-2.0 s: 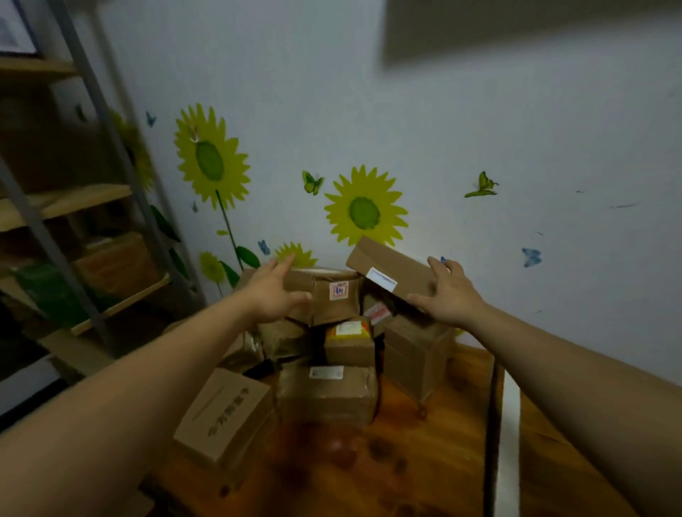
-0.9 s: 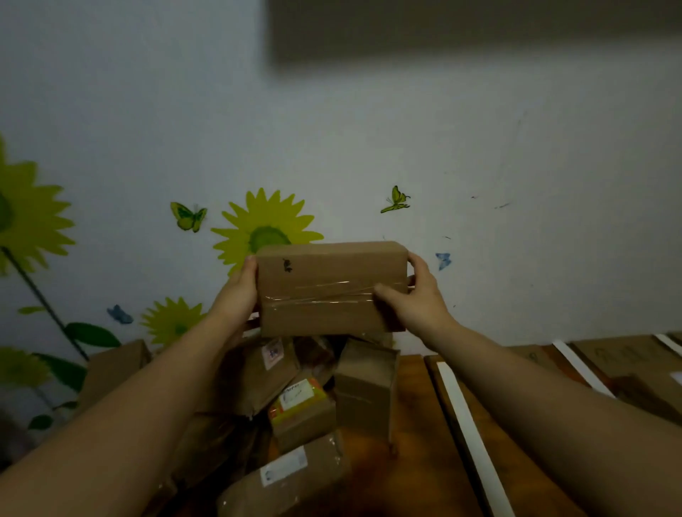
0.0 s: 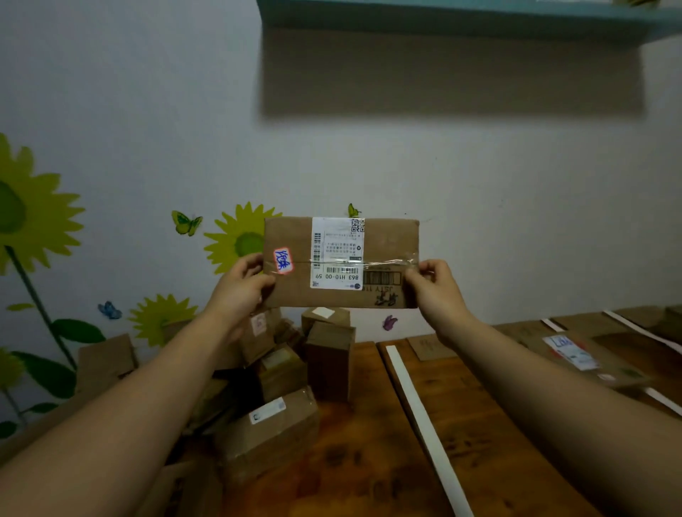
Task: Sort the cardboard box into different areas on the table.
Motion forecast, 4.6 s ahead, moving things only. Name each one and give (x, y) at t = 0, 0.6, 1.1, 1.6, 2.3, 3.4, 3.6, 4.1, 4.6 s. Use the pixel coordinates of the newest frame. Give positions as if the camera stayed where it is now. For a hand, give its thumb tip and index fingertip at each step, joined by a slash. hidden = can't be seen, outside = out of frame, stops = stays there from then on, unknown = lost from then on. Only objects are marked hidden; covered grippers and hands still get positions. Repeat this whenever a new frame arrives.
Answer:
flat cardboard box with white label and red-edged sticker: (341, 262) (633, 279) outside outside outside outside outside outside hidden
left hand: (271, 279)/(268, 253) (508, 288)/(506, 292) outside/(643, 258) outside outside outside outside outside outside/(625, 398)
right hand: (406, 270)/(411, 268) (649, 267)/(672, 243) outside outside outside outside outside outside outside/(652, 341)

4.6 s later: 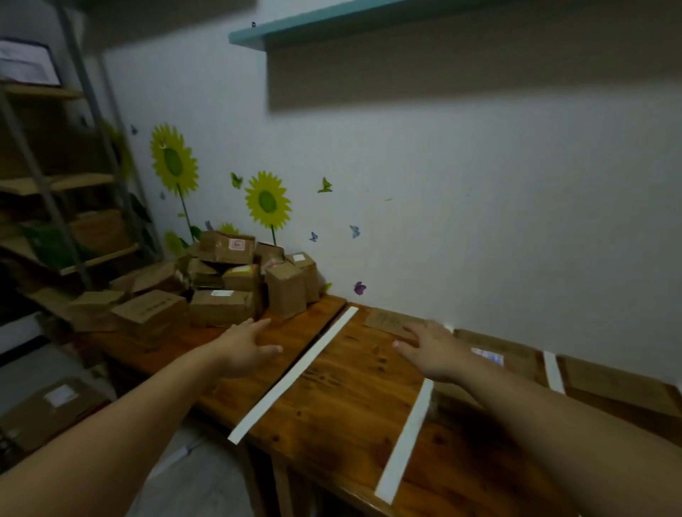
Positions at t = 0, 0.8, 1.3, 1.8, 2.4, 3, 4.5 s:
wide cardboard box with white and blue label: (226, 248) (226, 248) (218, 246) (228, 255) (213, 230) (270, 268) (481, 481)
left hand: (283, 344)/(272, 314) (209, 259)/(205, 245) (197, 236)/(195, 229) (207, 230)/(202, 230) (174, 234)/(173, 216) (209, 262)/(219, 241) (434, 454)/(443, 414)
right hand: (390, 340)/(401, 323) (256, 258)/(268, 251) (213, 238)/(232, 224) (210, 249)/(228, 242) (172, 228)/(197, 203) (215, 268)/(231, 235) (485, 467)/(515, 447)

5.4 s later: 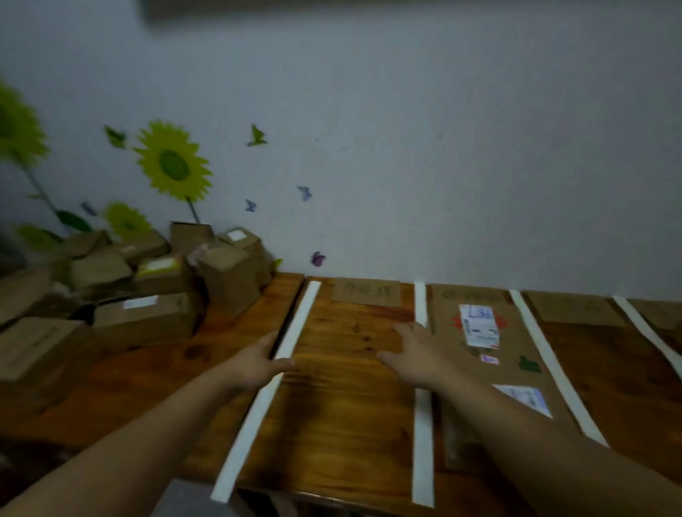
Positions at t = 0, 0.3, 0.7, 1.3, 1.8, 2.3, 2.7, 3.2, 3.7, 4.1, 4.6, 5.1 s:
small cardboard box with yellow tape: (162, 275) (162, 275) (162, 275) (164, 274) (139, 273) (82, 255) (99, 235) (257, 313) (304, 343) (313, 320) (310, 314) (308, 314)
left hand: (296, 357)/(277, 327) (108, 341)/(98, 314) (16, 330)/(11, 310) (144, 267)/(145, 262) (112, 248)/(121, 256) (39, 294)/(50, 263) (51, 274)/(43, 234) (223, 348)/(231, 299) (277, 359)/(289, 334) (293, 330)/(301, 312) (272, 311)/(273, 291) (97, 317)/(101, 295)
right hand: (374, 349)/(384, 323) (212, 333)/(239, 307) (121, 312)/(152, 288) (159, 267)/(177, 260) (132, 242)/(144, 252) (63, 277)/(85, 259) (84, 282)/(111, 242) (239, 341)/(261, 302) (295, 362)/(309, 334) (312, 332)/(322, 310) (297, 304)/(316, 287) (160, 303)/(187, 291)

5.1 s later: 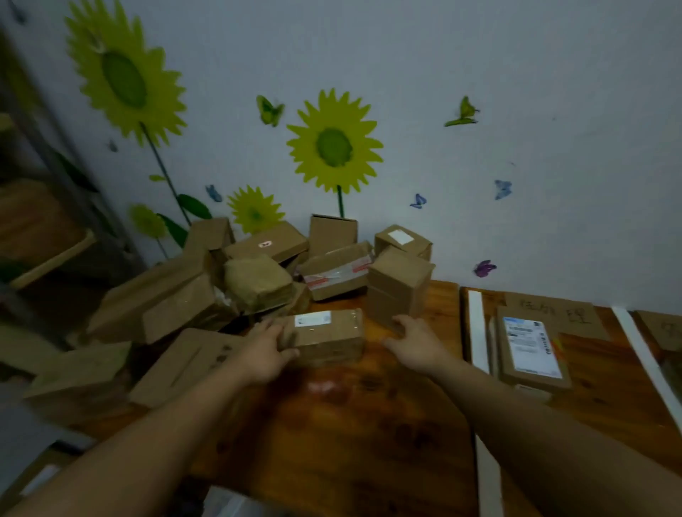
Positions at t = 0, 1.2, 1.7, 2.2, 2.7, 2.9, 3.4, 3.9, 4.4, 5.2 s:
crumpled taped box with white and green label: (323, 334) (317, 342) (305, 312) (418, 383) outside outside outside (632, 409) (616, 379) (604, 401)
left hand: (299, 348)/(289, 314) (286, 331)/(274, 321) (253, 315)/(252, 295) (354, 321)/(332, 281) outside/(668, 414) outside/(679, 413) outside/(649, 406) (626, 460)/(605, 393) (602, 417)/(577, 365) (255, 419)/(228, 372)
right hand: (376, 335)/(390, 315) (335, 327)/(363, 320) (352, 341)/(400, 292) (494, 421)/(517, 400) outside outside outside (644, 469)/(644, 413) (620, 433)/(615, 380) (337, 405)/(351, 361)

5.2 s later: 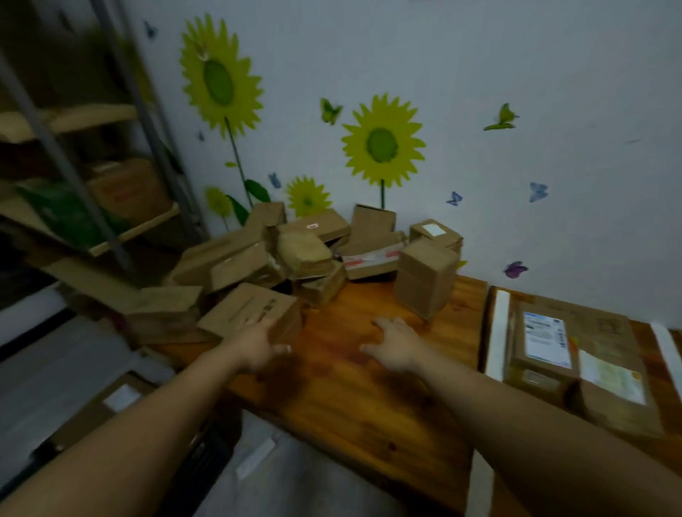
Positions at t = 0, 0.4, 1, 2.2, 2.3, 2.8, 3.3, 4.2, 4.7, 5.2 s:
square cardboard box with printed Chinese characters: (250, 317) (250, 317) (268, 329) (386, 349) (409, 370) (541, 396) (582, 374) outside outside (597, 511)
left hand: (292, 344)/(275, 310) (234, 332)/(218, 308) (232, 324)/(230, 314) (329, 335)/(333, 296) (353, 329)/(352, 301) (456, 356)/(478, 350) (525, 358)/(528, 316) outside outside (608, 511)/(580, 473)
right hand: (357, 343)/(373, 317) (283, 343)/(298, 319) (264, 327)/(274, 319) (418, 353)/(424, 347) (443, 367)/(450, 355) (606, 454)/(609, 424) (654, 415)/outside outside outside outside

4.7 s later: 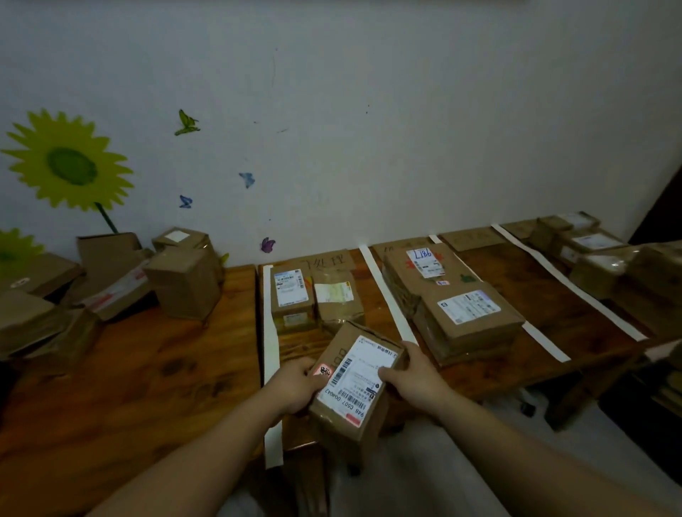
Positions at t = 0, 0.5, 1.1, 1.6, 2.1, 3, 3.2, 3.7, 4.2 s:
square cardboard box with printed Chinese characters: (354, 386) (336, 379) (307, 350) (311, 335) stops
small cardboard box with barcode label and pen marks: (183, 282) (183, 282) (183, 282) (183, 282) (183, 282) (173, 303) (169, 289) (105, 287) (145, 292)
left hand: (329, 371)/(331, 367) (322, 376)/(308, 364) (304, 382)/(287, 332) (196, 348)/(175, 319) (88, 305)/(74, 286) (145, 263)/(152, 286) (137, 286)/(141, 282) (25, 340)/(43, 295) (90, 343)/(91, 291)
right hand: (379, 370)/(390, 345) (360, 353)/(360, 326) (317, 359)/(317, 316) (224, 321)/(227, 294) (150, 286)/(165, 272) (171, 269)/(184, 274) (170, 282)/(183, 274) (91, 321)/(118, 283) (119, 345)/(143, 293)

